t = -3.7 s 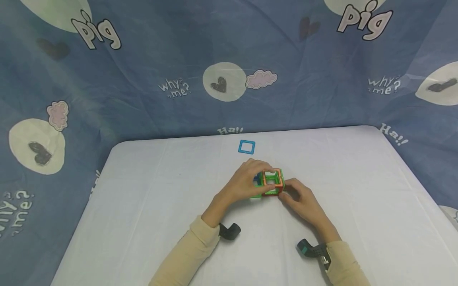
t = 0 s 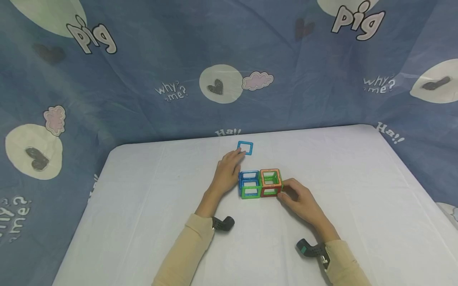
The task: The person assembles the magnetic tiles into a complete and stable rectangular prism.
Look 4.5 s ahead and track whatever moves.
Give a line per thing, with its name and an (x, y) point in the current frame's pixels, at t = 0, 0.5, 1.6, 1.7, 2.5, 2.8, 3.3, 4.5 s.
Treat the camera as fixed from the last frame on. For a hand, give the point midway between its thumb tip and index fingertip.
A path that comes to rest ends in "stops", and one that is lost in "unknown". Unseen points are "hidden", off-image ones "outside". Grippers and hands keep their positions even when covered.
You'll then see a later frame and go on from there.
blue square magnetic tile: (245, 148) (244, 151) (238, 157) (237, 156) (229, 149) (229, 149) (232, 153) (241, 164)
left hand: (235, 157) (235, 157) (233, 161) (233, 160) (224, 151) (220, 150) (222, 150) (236, 161)

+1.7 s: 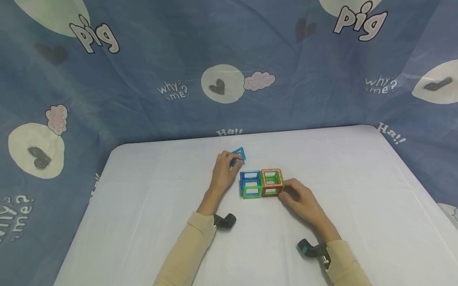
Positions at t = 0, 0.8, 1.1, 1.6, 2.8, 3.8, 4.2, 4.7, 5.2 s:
blue square magnetic tile: (238, 156) (231, 149) (231, 149) (233, 153) (243, 163) (250, 172) (251, 174) (252, 177) (252, 178)
left hand: (235, 159) (225, 151) (222, 150) (224, 150) (238, 161) (248, 171) (250, 173) (252, 175) (252, 176)

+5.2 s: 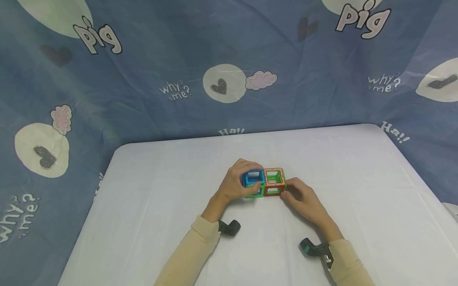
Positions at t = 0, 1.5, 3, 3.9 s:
left hand: (254, 175) (256, 179) (240, 166) (237, 173)

